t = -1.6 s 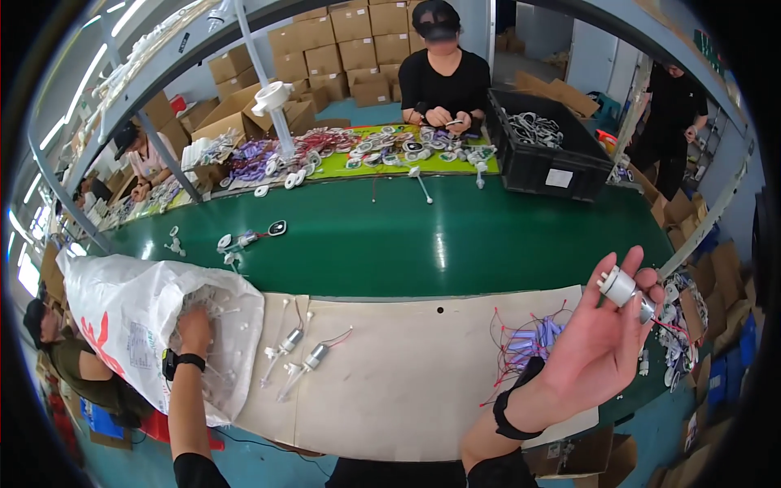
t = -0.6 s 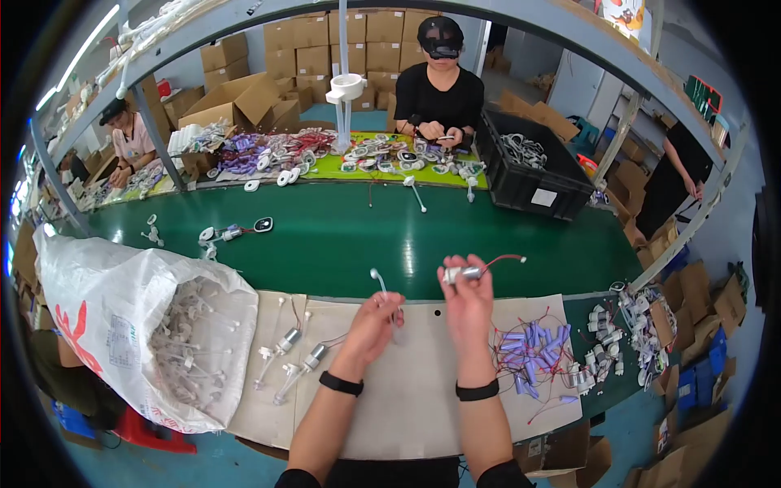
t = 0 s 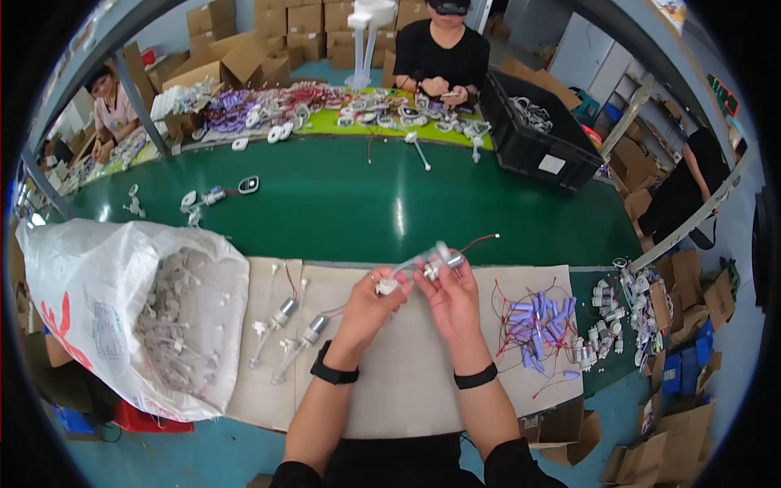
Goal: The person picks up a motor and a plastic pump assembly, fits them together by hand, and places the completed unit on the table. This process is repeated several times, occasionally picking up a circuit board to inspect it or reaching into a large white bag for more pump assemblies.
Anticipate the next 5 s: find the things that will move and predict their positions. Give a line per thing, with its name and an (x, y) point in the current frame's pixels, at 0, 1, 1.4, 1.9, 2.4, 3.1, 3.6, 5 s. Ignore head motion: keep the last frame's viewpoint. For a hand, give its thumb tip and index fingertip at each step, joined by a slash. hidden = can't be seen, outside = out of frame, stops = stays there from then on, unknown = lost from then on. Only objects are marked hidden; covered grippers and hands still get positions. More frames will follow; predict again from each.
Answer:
small silver motor with red wire: (444, 264) (437, 274) (440, 274) (437, 277) (382, 308) (332, 327) (326, 318) (314, 319)
white plastic pump assembly with clear tubes: (388, 285) (388, 284) (397, 287) (392, 289) (362, 327) hidden hidden (287, 343)
left hand: (410, 288)/(404, 280) (409, 286)/(397, 268) (416, 288)/(402, 264) (415, 288)/(400, 263) (390, 328)/(375, 317) (334, 339)/(321, 323) (325, 334)/(312, 319) (419, 310)/(423, 287)
right hand: (443, 269)/(444, 252) (431, 273)/(437, 263) (439, 269)/(439, 263) (434, 274)/(439, 267) (384, 312)/(385, 310) (383, 319)/(385, 314) (384, 317)/(386, 311) (413, 298)/(406, 282)

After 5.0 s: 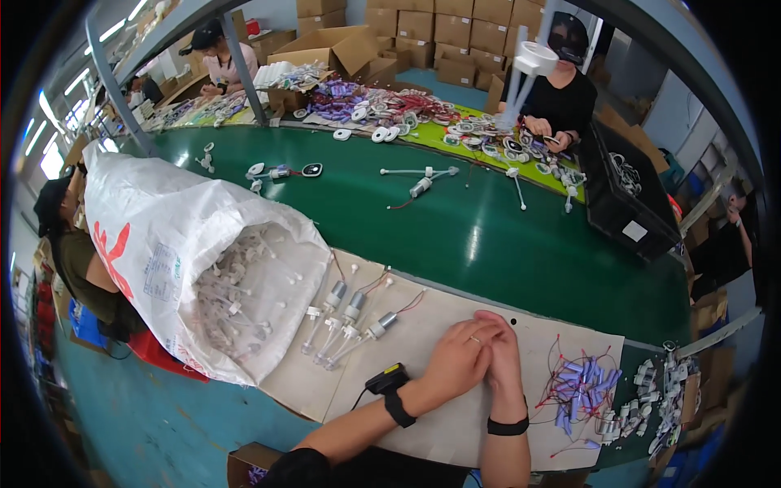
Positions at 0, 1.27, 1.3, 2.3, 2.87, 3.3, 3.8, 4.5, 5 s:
assembled motor and tube pump unit: (423, 183) (455, 184) (458, 184) (505, 287) (480, 291) (468, 292) (478, 298) (391, 342) (394, 329)
left hand: (486, 344)/(498, 324) (451, 176)/(447, 168) (456, 175)/(452, 168) (498, 289)/(516, 250) (467, 296)/(500, 252) (469, 293)/(489, 252) (482, 308)/(489, 271) (402, 344)/(405, 335) (399, 345)/(387, 324)
right hand: (481, 331)/(479, 312) (470, 327)/(473, 317) (471, 325)/(474, 315) (495, 308)/(485, 294) (491, 313)/(478, 298) (484, 314)/(476, 301) (474, 317)/(468, 305) (475, 315)/(464, 310) (472, 317)/(462, 314)

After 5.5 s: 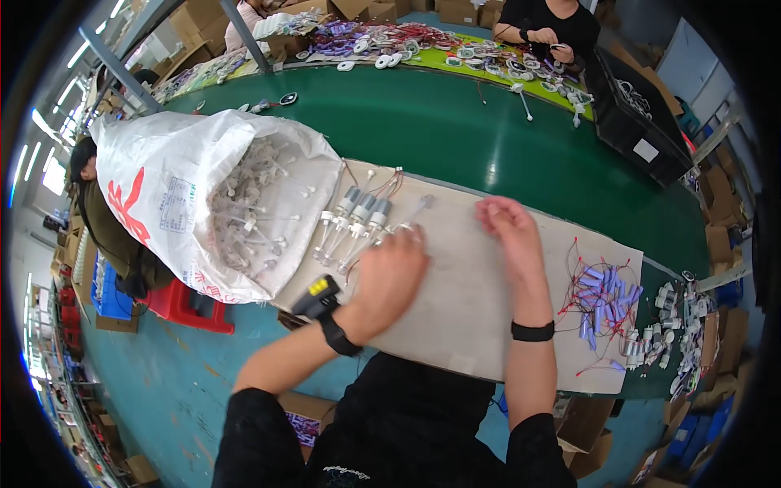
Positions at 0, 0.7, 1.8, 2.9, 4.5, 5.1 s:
small silver motor with red wire: hidden hidden (675, 333) (492, 201) (500, 217) (498, 216)
left hand: (431, 262)/(421, 239) (483, 235)/(496, 223) (487, 240)/(498, 230) (244, 223)/(250, 208) (472, 186)/(480, 195) (470, 186)/(479, 196)
right hand: (495, 207)/(487, 201) (641, 350)/(646, 343) (661, 335)/(676, 327) (490, 213)/(488, 187) (492, 222)/(497, 206) (489, 222)/(494, 203)

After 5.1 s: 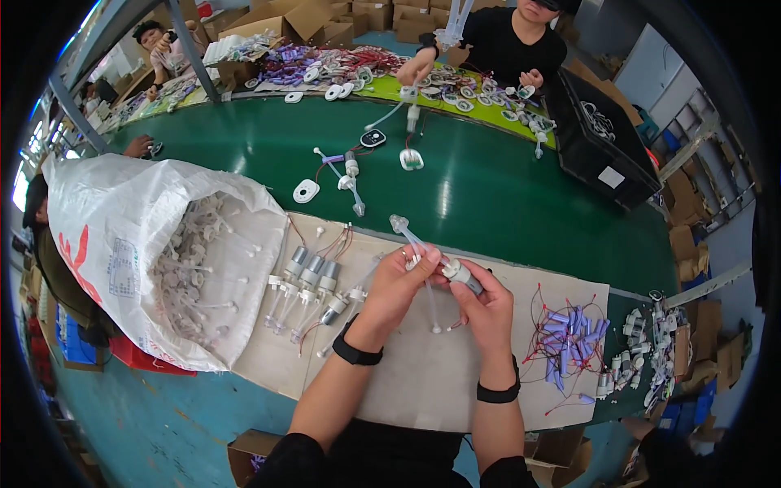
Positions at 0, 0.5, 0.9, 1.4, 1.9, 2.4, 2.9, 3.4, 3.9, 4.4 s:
small silver motor with red wire: (461, 276) (460, 277) (455, 275) (433, 292) (375, 331) (366, 324) (357, 317) stops
white plastic pump assembly with clear tubes: (416, 260) (414, 263) (415, 262) (402, 263) (384, 290) (375, 290) (364, 290) stops
small silver motor with red wire: hidden hidden hidden hidden hidden hidden hidden hidden (651, 352) (454, 259)
left hand: (431, 250)/(441, 258) (439, 261)/(443, 262) (438, 259)/(439, 261) (428, 270)/(418, 264) (387, 319)/(383, 289) (433, 317)/(431, 287) (460, 317)/(477, 304) (467, 327)/(481, 315) (471, 329)/(486, 319) (246, 277)/(244, 255)
right hand: (453, 285)/(457, 262) (451, 288)/(462, 261) (447, 284)/(458, 260) (445, 277)/(427, 270) (444, 275)/(437, 270) (482, 294)/(479, 277) (614, 382)/(618, 376) (599, 381)/(609, 374) (648, 350)/(652, 336) (453, 251)/(452, 234)

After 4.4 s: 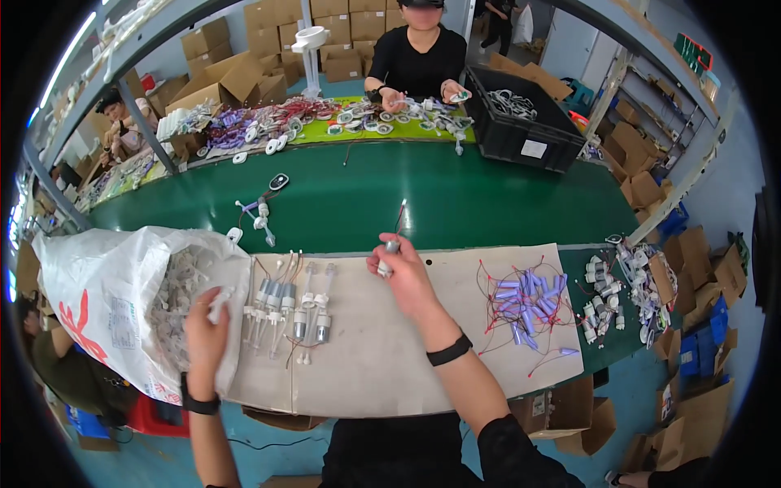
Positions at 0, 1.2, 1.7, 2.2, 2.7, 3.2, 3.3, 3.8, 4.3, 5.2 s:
small silver motor with red wire: (388, 257) (398, 254) (393, 258) (395, 259) (408, 262) (404, 270) (411, 267) (416, 266) (417, 259) (418, 249)
white plastic pump assembly with clear tubes: hidden hidden hidden (175, 303) (330, 250) (373, 258) (379, 257) (366, 260) stops
left hand: (223, 312)/(219, 294) (163, 326)/(165, 316) (160, 331)/(160, 324) (177, 317)/(178, 306) (322, 226)/(331, 223) (368, 250)/(380, 251) (379, 254)/(384, 246) (387, 267)/(377, 244) (387, 259)/(372, 237) (394, 262)/(379, 238)
right hand: (383, 250)/(381, 238) (388, 262)/(388, 243) (385, 266)/(385, 248) (387, 267)/(387, 248) (396, 258)/(398, 247) (378, 270)/(381, 267) (385, 264)/(388, 263) (395, 261)/(398, 259) (403, 260)/(402, 245) (423, 245)/(419, 238)

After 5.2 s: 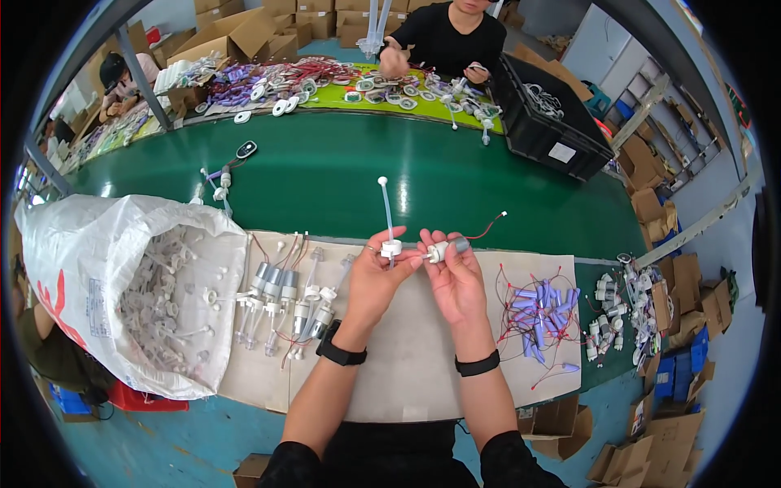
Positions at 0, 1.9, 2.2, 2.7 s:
small silver motor with red wire: (447, 249) (445, 260) (448, 256) (394, 291)
white plastic pump assembly with clear tubes: (390, 249) (392, 254) (414, 264) (379, 307)
left hand: (419, 260)/(405, 229) (421, 271)/(410, 233) (429, 275)/(422, 245) (403, 313)/(381, 307)
right hand: (454, 245)/(449, 236) (437, 268)/(446, 250) (446, 255)/(444, 241) (385, 299)/(385, 293)

